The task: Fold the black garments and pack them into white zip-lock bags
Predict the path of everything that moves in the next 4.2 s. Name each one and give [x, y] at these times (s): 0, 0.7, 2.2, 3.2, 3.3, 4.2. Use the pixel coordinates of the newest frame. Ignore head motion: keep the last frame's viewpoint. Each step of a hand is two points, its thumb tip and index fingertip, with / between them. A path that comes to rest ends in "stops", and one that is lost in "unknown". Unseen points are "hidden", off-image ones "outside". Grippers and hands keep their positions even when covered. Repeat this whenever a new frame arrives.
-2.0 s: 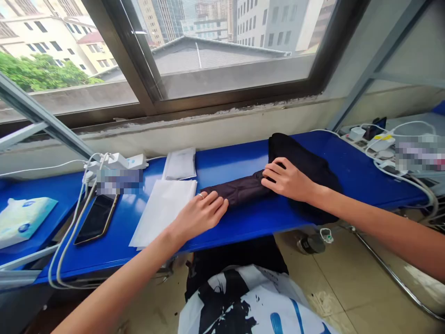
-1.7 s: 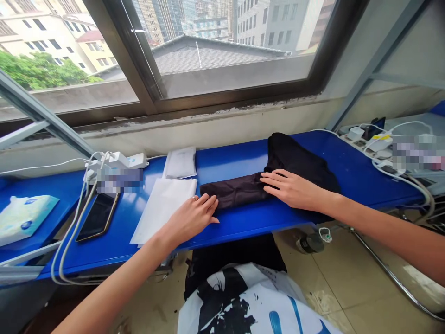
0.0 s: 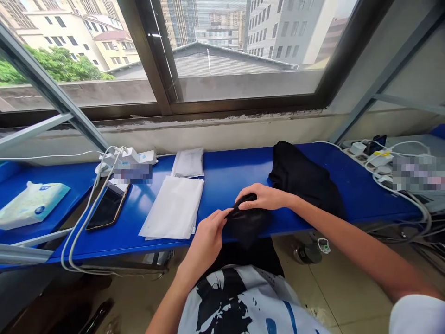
black garment: [248, 221] [256, 232] [243, 224] [250, 198] [248, 198] [231, 197]
white zip-lock bag: [174, 208] [174, 208] [184, 197] [221, 203] [221, 202] [228, 194]
left hand: [224, 219]/[235, 211] [248, 219]/[255, 222] [193, 210]/[200, 206] [248, 255]/[267, 232] [230, 244]/[234, 220] [220, 206]/[217, 193]
right hand: [239, 209]/[235, 206] [246, 237]/[222, 203] [240, 214]/[234, 205] [237, 193]/[228, 197] unknown

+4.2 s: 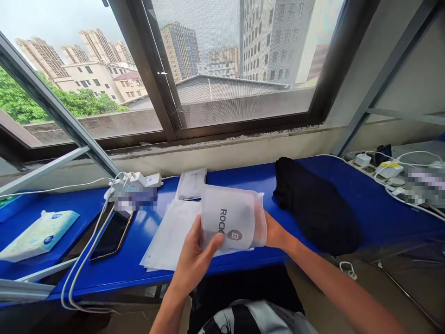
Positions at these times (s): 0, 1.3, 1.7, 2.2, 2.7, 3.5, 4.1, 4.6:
black garment: [235, 221] [220, 215] [218, 209] [237, 204] [258, 199] hidden hidden hidden
white zip-lock bag: [232, 219] [221, 213] [219, 205] [244, 213] [258, 197] [193, 176] [193, 180] [192, 182]
left hand: [224, 231]/[221, 216] [230, 221]/[220, 212] [220, 214]/[210, 197] [251, 188]/[253, 188] [221, 194]/[220, 198] [180, 165]/[180, 170] [198, 173]/[192, 170] [205, 178]/[194, 171]
right hand: [234, 238]/[226, 208] [237, 209]/[230, 201] [256, 193]/[254, 201] [246, 194]/[242, 199] [286, 168]/[282, 174] [246, 209]/[244, 208] [246, 218]/[240, 218] [242, 221]/[236, 224]

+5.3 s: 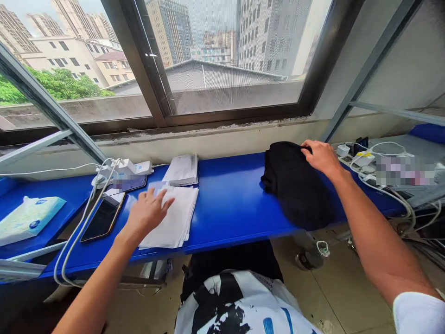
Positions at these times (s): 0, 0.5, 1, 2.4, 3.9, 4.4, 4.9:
black garment: [298, 182] [292, 179] [232, 196] [226, 129] [235, 177] stops
left hand: [173, 198]/[168, 190] [185, 191]/[179, 170] [207, 169]/[213, 166] [166, 83]/[180, 84] outside [272, 264]/[260, 280] [225, 197]/[230, 193]
right hand: [301, 151]/[299, 148] [267, 129]/[258, 128] [270, 128]/[257, 124] [265, 100]/[268, 100] [253, 211]/[248, 214] [239, 193]/[232, 192] [250, 201]/[246, 192]

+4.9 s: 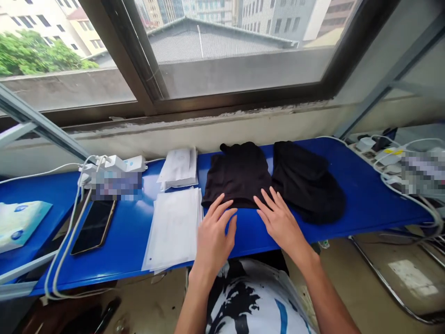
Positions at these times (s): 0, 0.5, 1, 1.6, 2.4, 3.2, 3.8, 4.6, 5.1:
black garment: [238, 176] [245, 196] [241, 232] [241, 232] [247, 205] [249, 208] [253, 207] [251, 215] [248, 217]
left hand: [231, 206]/[237, 201] [219, 232]/[228, 224] [190, 232]/[190, 221] [163, 235]/[156, 218] [214, 177]/[219, 171] [235, 177]/[230, 155] [216, 182]/[232, 181] [218, 203]/[233, 201] [213, 221]/[223, 216]
right hand: [259, 206]/[254, 194] [264, 214]/[255, 206] [253, 222]/[240, 212] [193, 264]/[193, 245] [260, 160]/[258, 152] [256, 173]/[256, 167] [281, 178]/[267, 182] [281, 187]/[279, 192] [296, 196]/[270, 194]

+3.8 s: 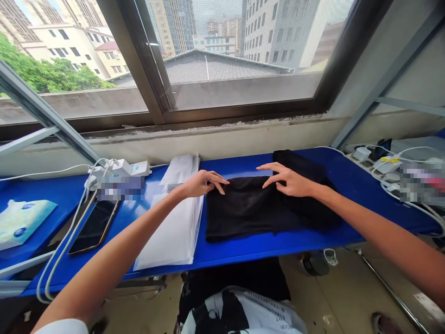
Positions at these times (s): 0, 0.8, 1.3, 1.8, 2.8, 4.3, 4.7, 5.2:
black garment: [249, 206] [247, 211] [244, 214] [250, 226] [246, 241] [245, 260] [236, 225] [254, 220]
left hand: [215, 186]/[230, 186] [216, 205]/[231, 203] [210, 224]/[221, 220] [217, 239]/[228, 226] [242, 257]/[247, 239] [230, 215]/[220, 186] [228, 215]/[218, 197] [197, 222]/[192, 217]
right hand: [278, 183]/[265, 188] [278, 191]/[277, 197] [294, 201]/[267, 199] [289, 253]/[267, 226] [254, 215]/[251, 219] [230, 233]/[224, 222] [234, 207]/[233, 198] [252, 208]/[249, 198]

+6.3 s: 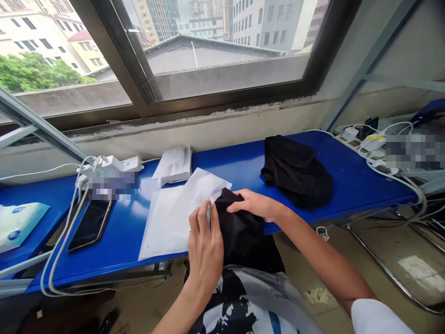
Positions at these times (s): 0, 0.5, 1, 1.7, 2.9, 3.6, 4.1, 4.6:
black garment: [240, 227] [236, 195] [245, 196] [233, 199] [230, 190] [256, 185] [203, 193] hidden
white zip-lock bag: [198, 202] [206, 187] [214, 199] [210, 204] [229, 187] [257, 181] [203, 192] [172, 160]
left hand: [207, 231]/[217, 197] [220, 234]/[233, 207] [201, 205]/[201, 193] [214, 216]/[205, 201] [158, 191]/[145, 181] [213, 173]/[215, 179] [183, 189]/[185, 184] [171, 143]/[163, 143]
right hand: [225, 212]/[220, 207] [220, 198]/[220, 179] [232, 201]/[231, 186] [218, 212]/[216, 200] [257, 167]/[251, 170] [292, 161]/[286, 169] [241, 189]/[238, 190] [225, 210]/[221, 214]

